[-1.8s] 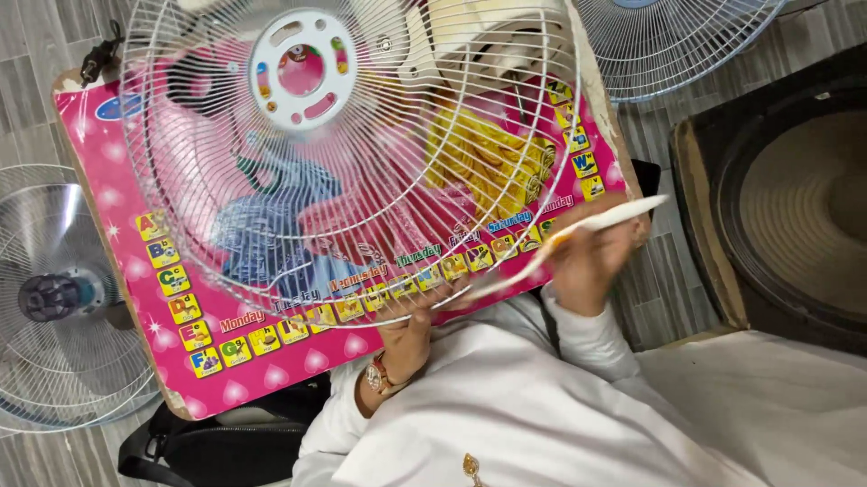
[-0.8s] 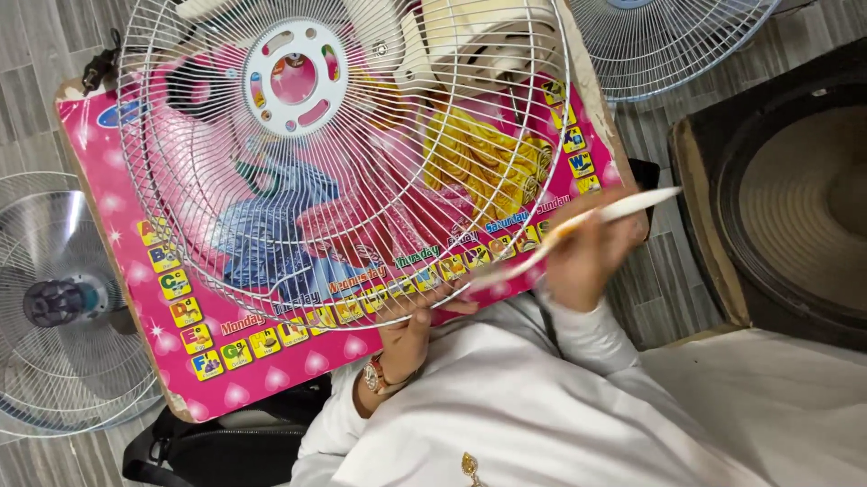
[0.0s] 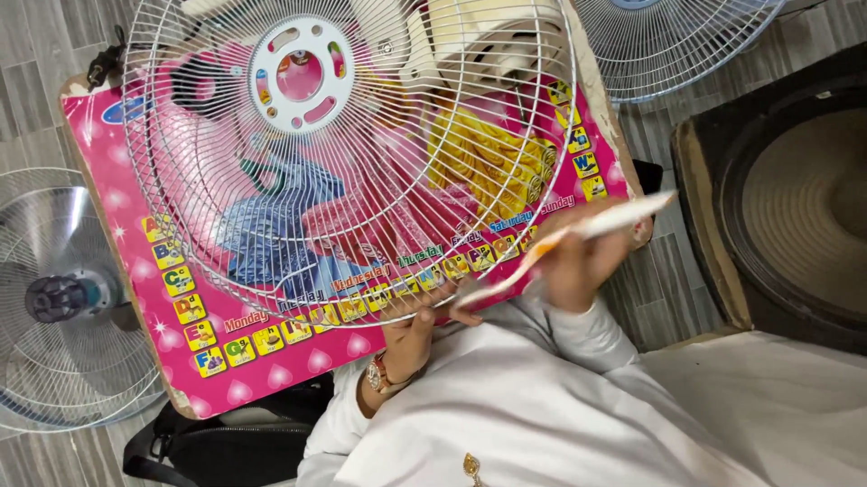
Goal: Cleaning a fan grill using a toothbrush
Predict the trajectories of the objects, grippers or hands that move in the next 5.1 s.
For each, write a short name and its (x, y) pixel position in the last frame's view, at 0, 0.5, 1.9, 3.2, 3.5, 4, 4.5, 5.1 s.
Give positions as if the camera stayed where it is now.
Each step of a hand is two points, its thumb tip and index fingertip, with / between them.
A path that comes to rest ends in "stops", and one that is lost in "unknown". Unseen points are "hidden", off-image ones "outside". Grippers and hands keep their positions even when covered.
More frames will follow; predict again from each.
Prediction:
white and orange toothbrush: (558, 239) (564, 228) (596, 215) (624, 191) (612, 199) (545, 250) (619, 198) (588, 216)
left hand: (423, 313)/(445, 284) (421, 312)/(448, 281) (434, 320)/(444, 305) (440, 320)/(448, 307) (442, 320)/(453, 305) stops
right hand: (572, 226)/(589, 217) (585, 209)/(601, 201) (628, 193)/(627, 199) (668, 177)/(666, 175) (649, 181)/(650, 176) (559, 235)/(565, 227) (663, 188)/(661, 186) (619, 205)/(617, 197)

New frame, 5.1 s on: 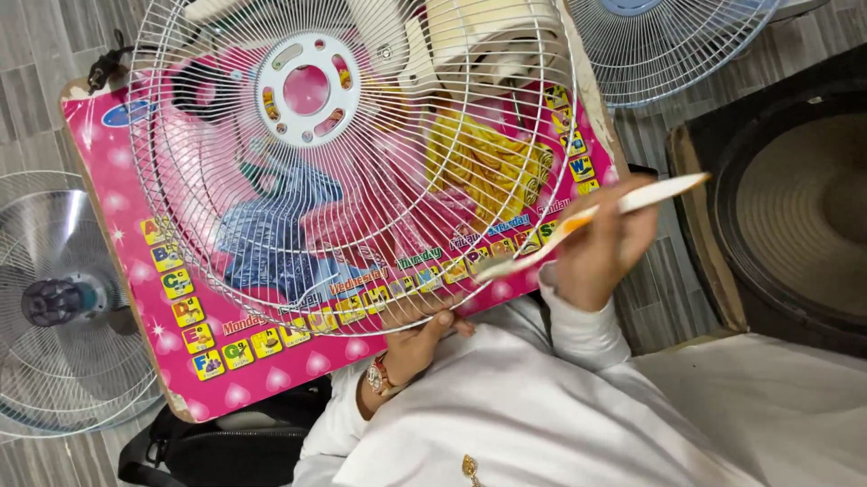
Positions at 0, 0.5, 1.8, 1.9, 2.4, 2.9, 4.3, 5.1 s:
white wire fan grill: (352, 134) (343, 130) (387, 97) (377, 104) (362, 124) (364, 129) (357, 129) (354, 124)
white and orange toothbrush: (589, 216) (547, 257) (612, 203) (582, 208) (655, 240) (582, 231) (557, 242) (551, 246)
left hand: (445, 317)/(458, 301) (430, 321)/(437, 308) (382, 322)/(413, 310) (368, 303)/(387, 306) (456, 309)/(447, 300) (431, 317)/(433, 313) (438, 313)/(424, 326) (432, 314)/(418, 326)
right hand: (621, 205)/(619, 197) (561, 240)/(571, 242) (592, 204)/(596, 181) (564, 212)/(569, 192) (720, 222)/(652, 234) (601, 213)/(602, 224) (572, 227)/(572, 235) (549, 229)/(558, 243)

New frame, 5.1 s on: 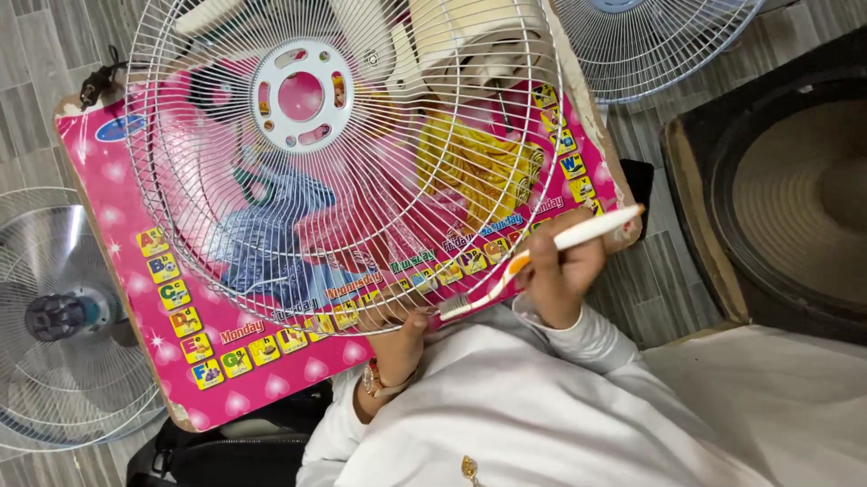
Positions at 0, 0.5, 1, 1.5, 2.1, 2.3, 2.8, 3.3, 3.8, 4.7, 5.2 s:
white and orange toothbrush: (539, 250) (592, 221) (587, 218) (552, 258) (560, 245) (545, 249) (569, 231) (576, 231) (557, 266) (531, 269) (512, 272)
left hand: (426, 320)/(412, 333) (428, 321)/(419, 331) (430, 316)/(419, 328) (427, 321)/(420, 327) (435, 314)/(423, 329) (432, 318)/(420, 329) (432, 318)/(420, 328) (437, 317)/(422, 334) (424, 320)/(419, 330) (419, 326)/(414, 332) (441, 324)/(419, 286)
right hand: (537, 234)/(546, 247) (610, 193)/(620, 213) (611, 190)/(606, 216) (555, 231)/(568, 254) (564, 216)/(575, 240) (556, 223)/(564, 243) (592, 214)/(588, 231) (600, 211)/(602, 219) (569, 247)/(576, 258) (538, 260)/(548, 256) (519, 260)/(523, 262)

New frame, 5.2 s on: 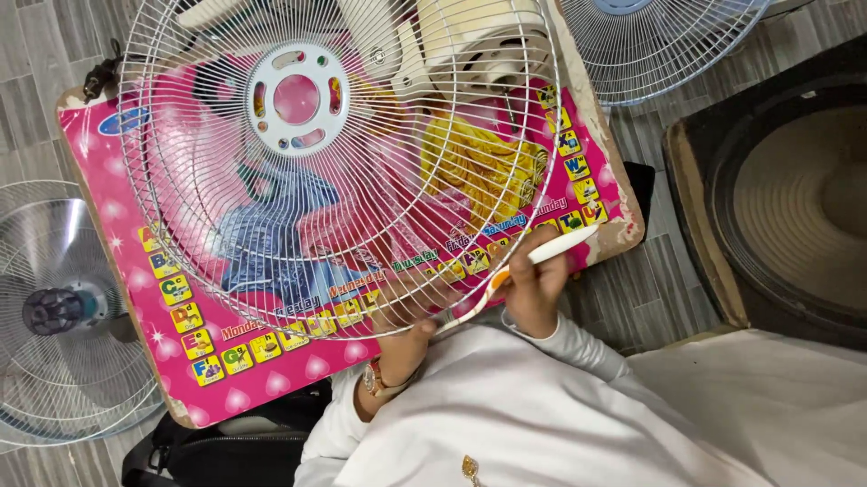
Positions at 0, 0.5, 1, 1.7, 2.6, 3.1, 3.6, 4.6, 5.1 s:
white and orange toothbrush: (513, 269) (571, 230) (555, 246) (529, 256) (570, 228) (584, 218) (542, 250) (566, 228) (548, 261)
left hand: (442, 321)/(419, 282) (432, 320)/(431, 315) (429, 319)/(426, 316) (425, 320)/(431, 311) (429, 321)/(429, 318) (433, 321)/(436, 315) stops
right hand: (521, 258)/(524, 259) (590, 210)/(592, 220) (570, 229)/(575, 236) (547, 239)/(549, 242) (596, 206)/(598, 221) (607, 194)/(603, 206) (551, 231)/(586, 224) (594, 212)/(620, 203) (555, 247)/(595, 233)

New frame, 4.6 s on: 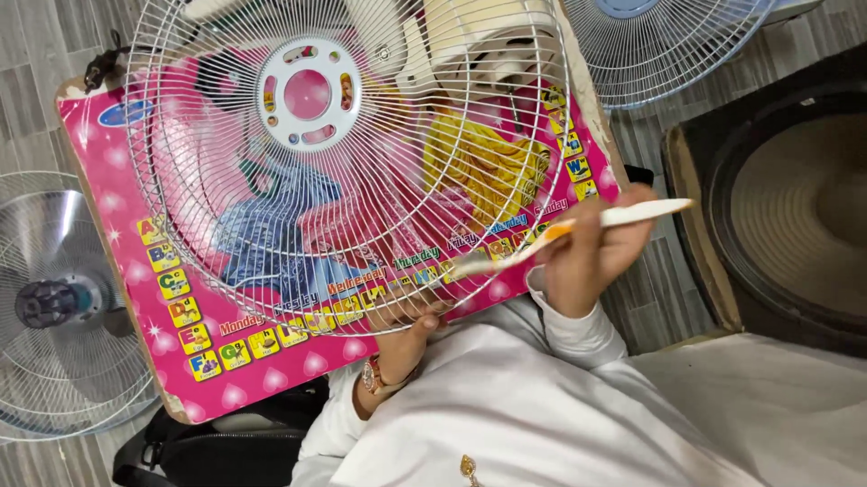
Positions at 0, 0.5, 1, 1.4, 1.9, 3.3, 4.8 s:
white and orange toothbrush: (569, 227) (550, 261) (601, 220) (550, 253) (595, 219) (592, 207) (562, 235)
left hand: (439, 319)/(439, 317) (439, 317)/(437, 316) (439, 319)/(440, 312) (432, 314)/(436, 307) (433, 321)/(435, 315) (425, 318)/(411, 315) (426, 315)/(412, 309)
right hand: (597, 212)/(623, 203) (557, 246)/(598, 233) (634, 204)/(654, 195) (554, 240)/(591, 228) (624, 195)/(638, 193) (624, 189)/(627, 180) (564, 221)/(599, 208)

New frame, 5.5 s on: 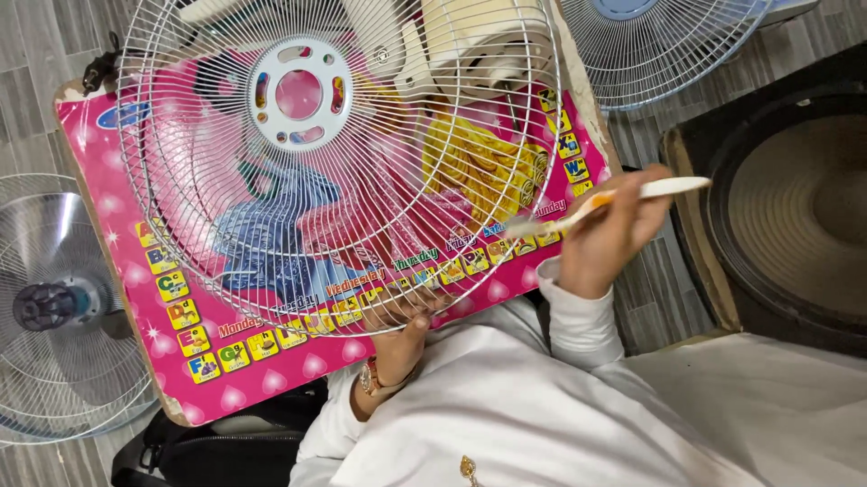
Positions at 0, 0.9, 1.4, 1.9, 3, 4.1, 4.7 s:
white wire fan grill: (340, 135) (338, 132) (339, 131) (343, 131) (337, 136) (353, 124) (361, 120)
white and orange toothbrush: (604, 199) (574, 215) (534, 252) (575, 218) (555, 221) (523, 243) (532, 261)
left hand: (427, 315)/(409, 306) (430, 310)/(416, 306) (422, 314)/(408, 313) (436, 311)/(428, 311) (430, 326)/(447, 308) (379, 310)/(382, 299) (383, 305)/(396, 297)
right hand: (640, 181)/(653, 179) (599, 191)/(617, 196) (536, 237)/(574, 231) (599, 197)/(610, 198) (580, 201)/(581, 188) (529, 229)/(523, 224) (566, 228)/(585, 238)

